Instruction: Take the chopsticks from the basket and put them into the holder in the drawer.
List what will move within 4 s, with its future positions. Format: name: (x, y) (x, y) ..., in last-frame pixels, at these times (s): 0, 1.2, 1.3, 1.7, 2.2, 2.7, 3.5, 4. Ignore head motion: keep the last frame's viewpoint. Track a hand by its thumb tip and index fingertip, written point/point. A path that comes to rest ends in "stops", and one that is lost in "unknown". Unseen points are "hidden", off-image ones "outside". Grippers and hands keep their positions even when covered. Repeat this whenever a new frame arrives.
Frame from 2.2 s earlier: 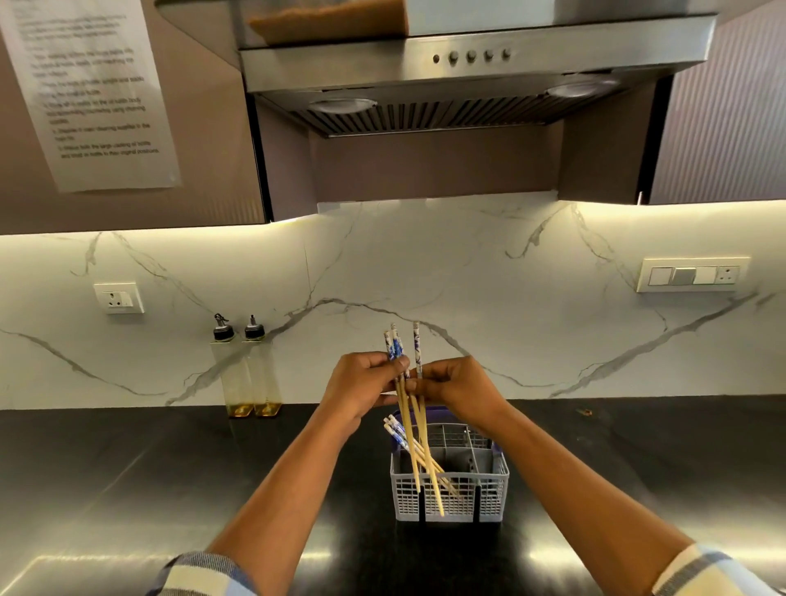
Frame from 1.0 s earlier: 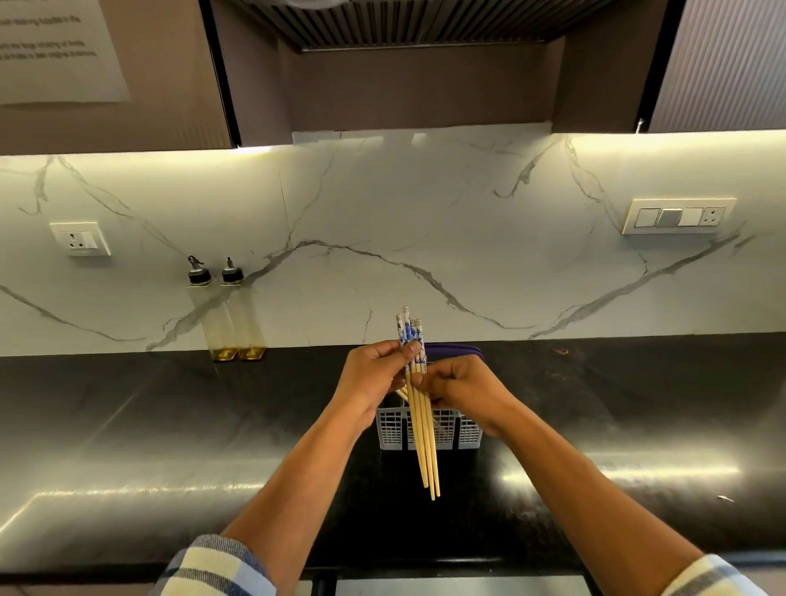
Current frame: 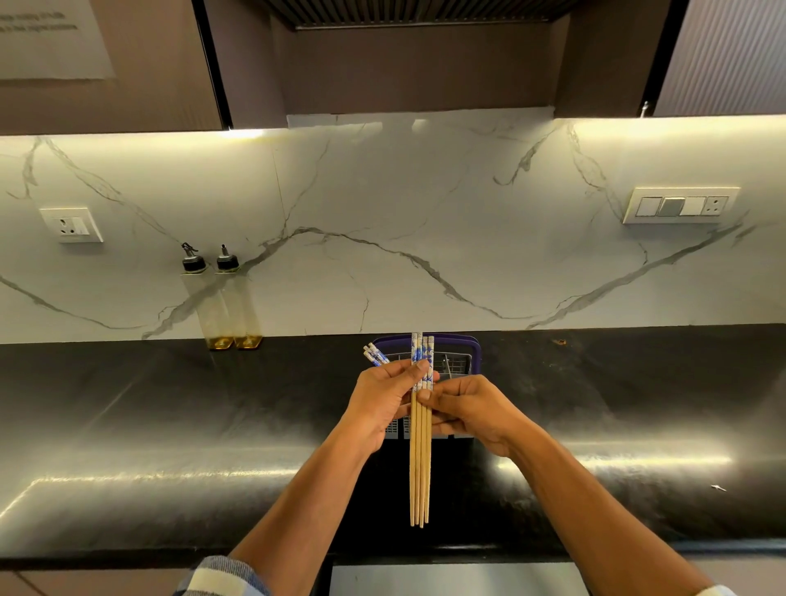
pair of wooden chopsticks with blue-patterned tops: (415, 430) (427, 437) (427, 442) (418, 443) (413, 467) outside outside outside
pair of wooden chopsticks with blue-patterned tops: (427, 430) (439, 432) (439, 438) (430, 441) (432, 463) outside outside outside
left hand: (425, 362)/(433, 364) (431, 392)/(441, 394) (433, 399)/(441, 399) (426, 405)/(433, 403) (420, 424)/(426, 421) outside outside outside
right hand: (423, 396)/(416, 406) (425, 415)/(417, 420) (425, 420)/(418, 425) (427, 432)/(420, 435) (427, 448)/(422, 451) outside outside outside

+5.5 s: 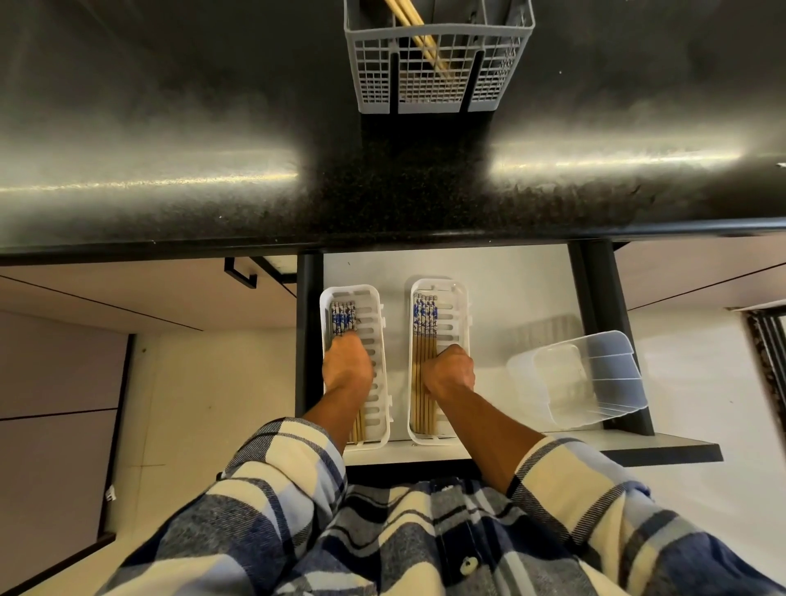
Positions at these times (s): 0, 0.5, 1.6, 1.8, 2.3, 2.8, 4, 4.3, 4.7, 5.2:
pair of wooden chopsticks with blue-patterned tops: hidden hidden outside outside outside outside outside (427, 12) (376, 259) (368, 345)
pair of wooden chopsticks with blue-patterned tops: hidden hidden outside outside outside outside outside (465, 9) (449, 267) (438, 346)
left hand: (358, 347)/(355, 346) (358, 209)/(353, 187) outside outside outside outside outside outside (374, 218)/(375, 219) (365, 316)/(366, 313)
right hand: (437, 369)/(441, 364) (466, 164)/(473, 160) outside outside outside outside outside outside (452, 235)/(449, 237) (432, 328)/(432, 327)

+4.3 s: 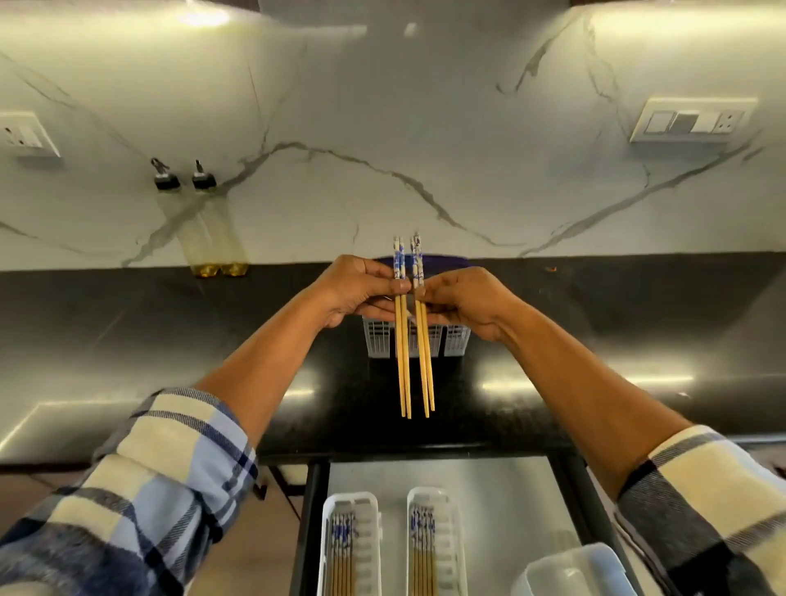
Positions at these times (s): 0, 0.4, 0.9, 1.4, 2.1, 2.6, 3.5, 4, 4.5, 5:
pair of wooden chopsticks with blue-patterned tops: (403, 328) (375, 468) (364, 563) (366, 586) outside outside outside outside hidden hidden
pair of wooden chopsticks with blue-patterned tops: (422, 326) (434, 476) (434, 567) (436, 583) (436, 592) (436, 595) outside (439, 594) hidden hidden
left hand: (405, 290)/(406, 287) (374, 434)/(375, 434) (363, 527)/(364, 525) (369, 548)/(367, 542) (356, 553)/(353, 558) (353, 555)/(348, 556) (354, 570)/(348, 568) (355, 582)/(350, 577) (371, 511)/(370, 497) (368, 357)/(358, 333)
right hand: (418, 294)/(415, 297) (434, 448)/(433, 449) (427, 544)/(427, 543) (430, 557)/(428, 562) (436, 551)/(441, 555) (432, 561)/(437, 561) (431, 563)/(436, 557) (430, 570)/(437, 556) (412, 499)/(413, 498) (408, 379)/(414, 363)

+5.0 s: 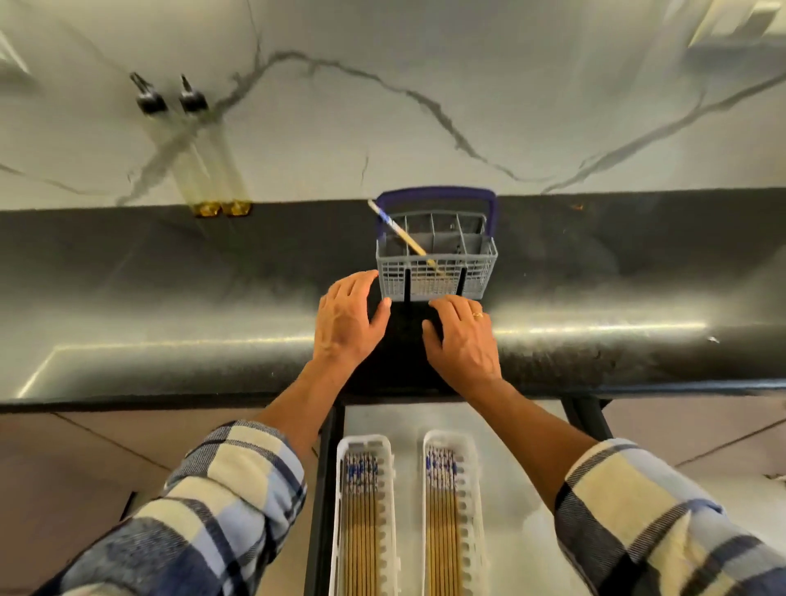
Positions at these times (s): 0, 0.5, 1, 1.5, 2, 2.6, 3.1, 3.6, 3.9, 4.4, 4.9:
single wooden chopstick with blue-patterned top: (409, 240) (409, 240) (404, 236) (406, 185) (405, 204) (372, 307) (375, 485) (381, 523) (386, 526) (390, 528) (392, 530)
single wooden chopstick with blue-patterned top: (411, 241) (411, 241) (406, 238) (409, 185) (410, 203) (445, 295) (467, 485) (463, 522) stops
left hand: (385, 300)/(374, 275) (385, 233)/(364, 228) (402, 237)/(409, 240) (402, 165)/(406, 168) (406, 165)/(410, 168) (373, 278)/(377, 282) (373, 461)/(376, 467) (383, 487)/(378, 501) (385, 489)/(378, 495) (391, 485)/(387, 488) (392, 490)/(386, 489)
right hand: (428, 323)/(433, 307) (415, 235)/(418, 220) (410, 246)/(405, 246) (409, 171)/(404, 169) (409, 176)/(409, 182) (446, 279)/(444, 282) (469, 473)/(466, 474) (454, 487)/(464, 499) (457, 482)/(461, 484) (452, 486)/(462, 487) (450, 496)/(457, 497)

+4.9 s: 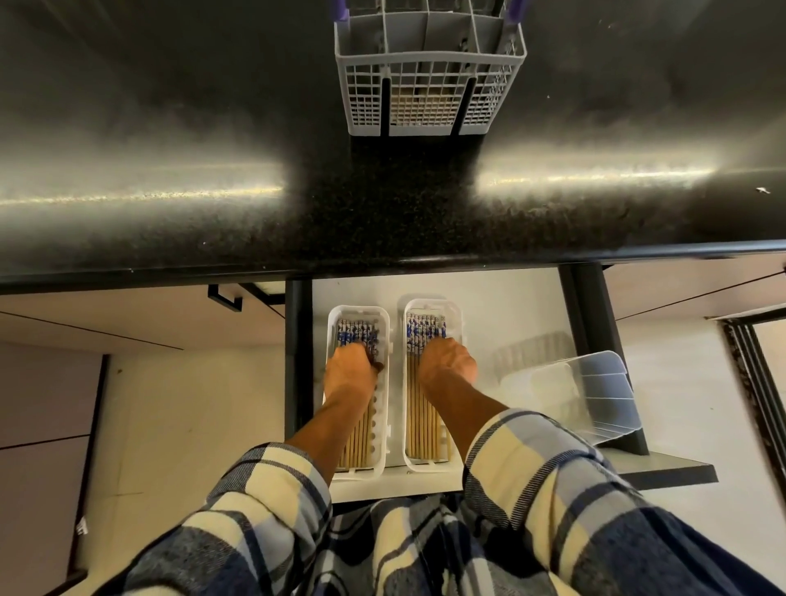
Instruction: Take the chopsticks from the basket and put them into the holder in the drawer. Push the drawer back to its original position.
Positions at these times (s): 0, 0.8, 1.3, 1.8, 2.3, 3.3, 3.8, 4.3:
white plastic chopstick tray: (357, 392) (357, 392) (357, 392) (351, 402) (335, 402) stops
white plastic chopstick tray: (434, 386) (434, 386) (434, 386) (428, 393) (402, 395) stops
kitchen drawer with black rails: (457, 377) (457, 377) (457, 377) (457, 377) (457, 377) (457, 377) (468, 385) (461, 318)
left hand: (370, 360)/(364, 359) (367, 362)/(357, 360) (356, 352)/(344, 355) (327, 401)/(286, 377) (305, 399)/(298, 380) (359, 516)/(354, 459) (336, 499)/(341, 469) (323, 387)/(320, 355)
right hand: (432, 365)/(439, 364) (437, 364)/(441, 364) (435, 361)/(434, 355) (459, 410)/(450, 369) (436, 411)/(423, 360) (482, 503)/(465, 444) (533, 520)/(523, 489) (513, 378)/(508, 349)

